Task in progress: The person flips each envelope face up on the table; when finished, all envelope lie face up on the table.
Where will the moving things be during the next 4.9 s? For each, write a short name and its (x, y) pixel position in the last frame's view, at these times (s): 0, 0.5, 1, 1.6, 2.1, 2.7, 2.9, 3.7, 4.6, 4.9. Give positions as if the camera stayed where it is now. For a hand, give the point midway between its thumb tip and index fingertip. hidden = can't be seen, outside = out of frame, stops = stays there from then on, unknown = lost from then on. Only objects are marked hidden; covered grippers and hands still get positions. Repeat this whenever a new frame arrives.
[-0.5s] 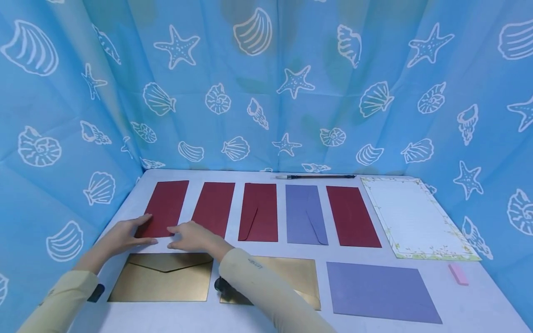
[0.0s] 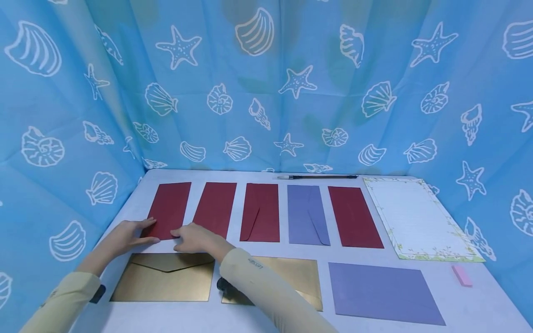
dark red envelope: (167, 210) (166, 208) (165, 206) (167, 199) (158, 203) (149, 204) (150, 205) (160, 207) (168, 208) (168, 209)
left hand: (166, 229) (168, 230) (169, 228) (174, 224) (166, 223) (155, 215) (152, 214) (155, 219) (161, 225) (161, 225)
right hand: (181, 238) (189, 222) (186, 217) (183, 213) (187, 218) (184, 231) (181, 234) (178, 237) (184, 235) (185, 234)

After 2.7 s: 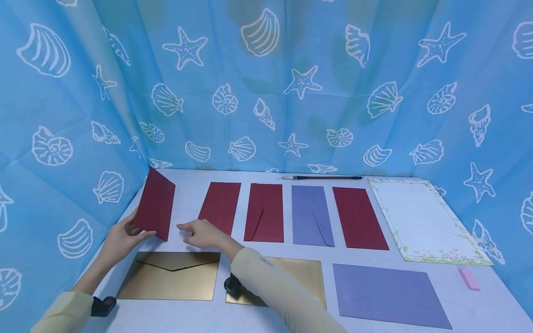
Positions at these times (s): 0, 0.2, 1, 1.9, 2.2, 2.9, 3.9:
dark red envelope: (155, 203) (156, 204) (166, 207) (173, 207) stops
left hand: (160, 215) (158, 213) (160, 218) (166, 224) (166, 224) (169, 234) (175, 231)
right hand: (188, 230) (186, 233) (183, 236) (189, 234) (189, 234) (188, 239) (198, 239)

